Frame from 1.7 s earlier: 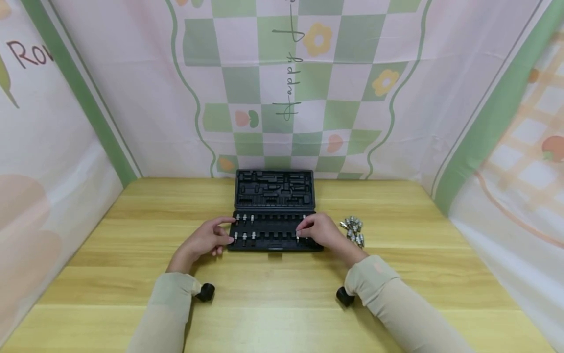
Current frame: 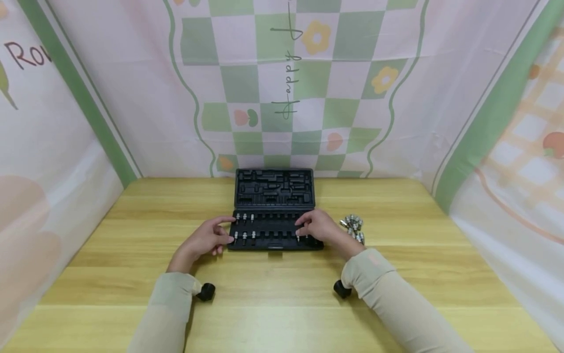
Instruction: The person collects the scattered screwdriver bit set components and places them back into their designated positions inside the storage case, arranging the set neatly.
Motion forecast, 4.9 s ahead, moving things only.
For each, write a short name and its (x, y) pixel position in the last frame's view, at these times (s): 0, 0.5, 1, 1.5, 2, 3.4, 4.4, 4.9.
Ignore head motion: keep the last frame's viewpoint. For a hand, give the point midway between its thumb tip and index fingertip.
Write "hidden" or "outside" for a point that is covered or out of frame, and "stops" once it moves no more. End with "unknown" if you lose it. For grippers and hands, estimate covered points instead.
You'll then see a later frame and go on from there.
silver screwdriver bit socket: (343, 223) (343, 223) (343, 223) (343, 223) (343, 223) (343, 222) (337, 218) (328, 215)
right hand: (307, 228) (307, 229) (307, 229) (307, 229) (308, 226) (350, 221) (347, 218) (340, 212)

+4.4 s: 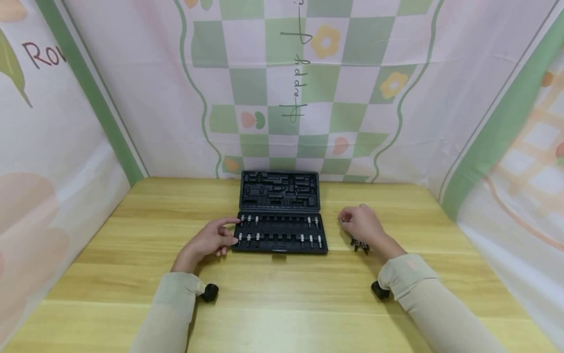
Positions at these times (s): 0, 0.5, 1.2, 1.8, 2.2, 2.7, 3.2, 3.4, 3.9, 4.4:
silver screwdriver bit socket: (342, 223) (333, 219) (319, 214) (308, 215) (304, 217) stops
right hand: (352, 222) (345, 217) (330, 213) (319, 214) (315, 216) stops

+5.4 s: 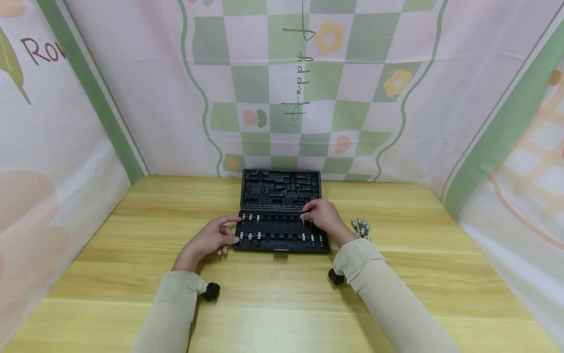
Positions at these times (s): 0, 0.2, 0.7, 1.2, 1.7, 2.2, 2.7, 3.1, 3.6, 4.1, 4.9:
right hand: (314, 214) (314, 214) (315, 213) (314, 213) (314, 214) (315, 212) (330, 210) (339, 211) (351, 212) (360, 220) (360, 223)

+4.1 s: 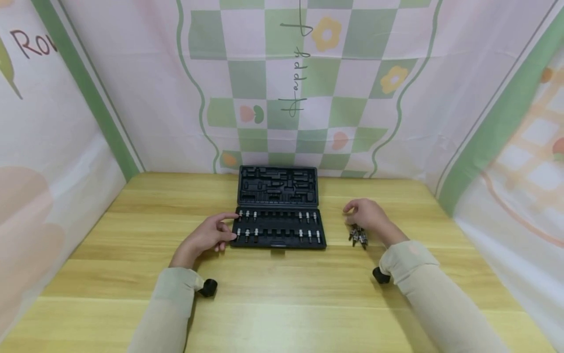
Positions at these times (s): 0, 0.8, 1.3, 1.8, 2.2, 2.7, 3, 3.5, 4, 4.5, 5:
silver screwdriver bit socket: hidden (347, 217) (341, 216) (332, 212) (323, 208) (313, 214) (308, 221) (300, 226) (293, 229) stops
right hand: (356, 216) (357, 219) (352, 219) (343, 211) (334, 208) (325, 213) (320, 218) (311, 224) (304, 228) stops

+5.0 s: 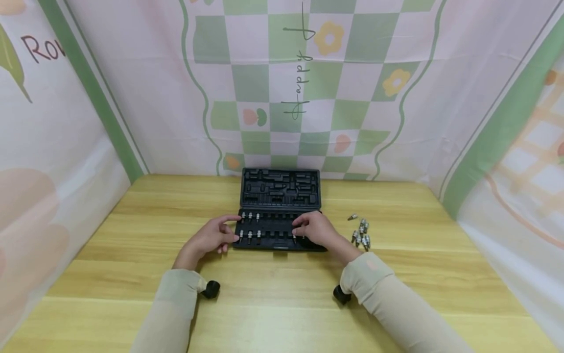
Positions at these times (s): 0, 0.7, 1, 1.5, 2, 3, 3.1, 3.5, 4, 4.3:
right hand: (304, 229) (302, 228) (305, 229) (304, 229) (304, 230) (323, 218) (327, 217) (341, 213) (359, 212) (364, 214)

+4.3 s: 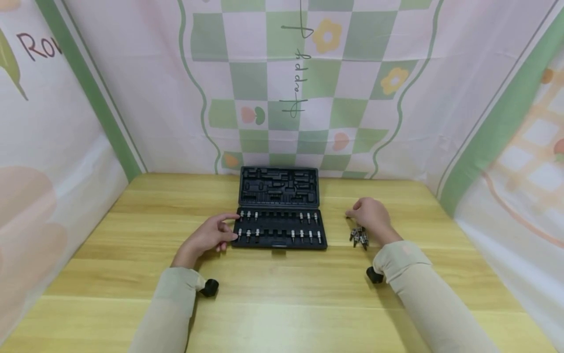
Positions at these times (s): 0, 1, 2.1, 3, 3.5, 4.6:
silver screwdriver bit socket: (349, 216) (349, 218) (345, 213) (329, 210) (317, 209) (298, 214)
right hand: (362, 212) (363, 216) (356, 213) (340, 210) (329, 209) (309, 214)

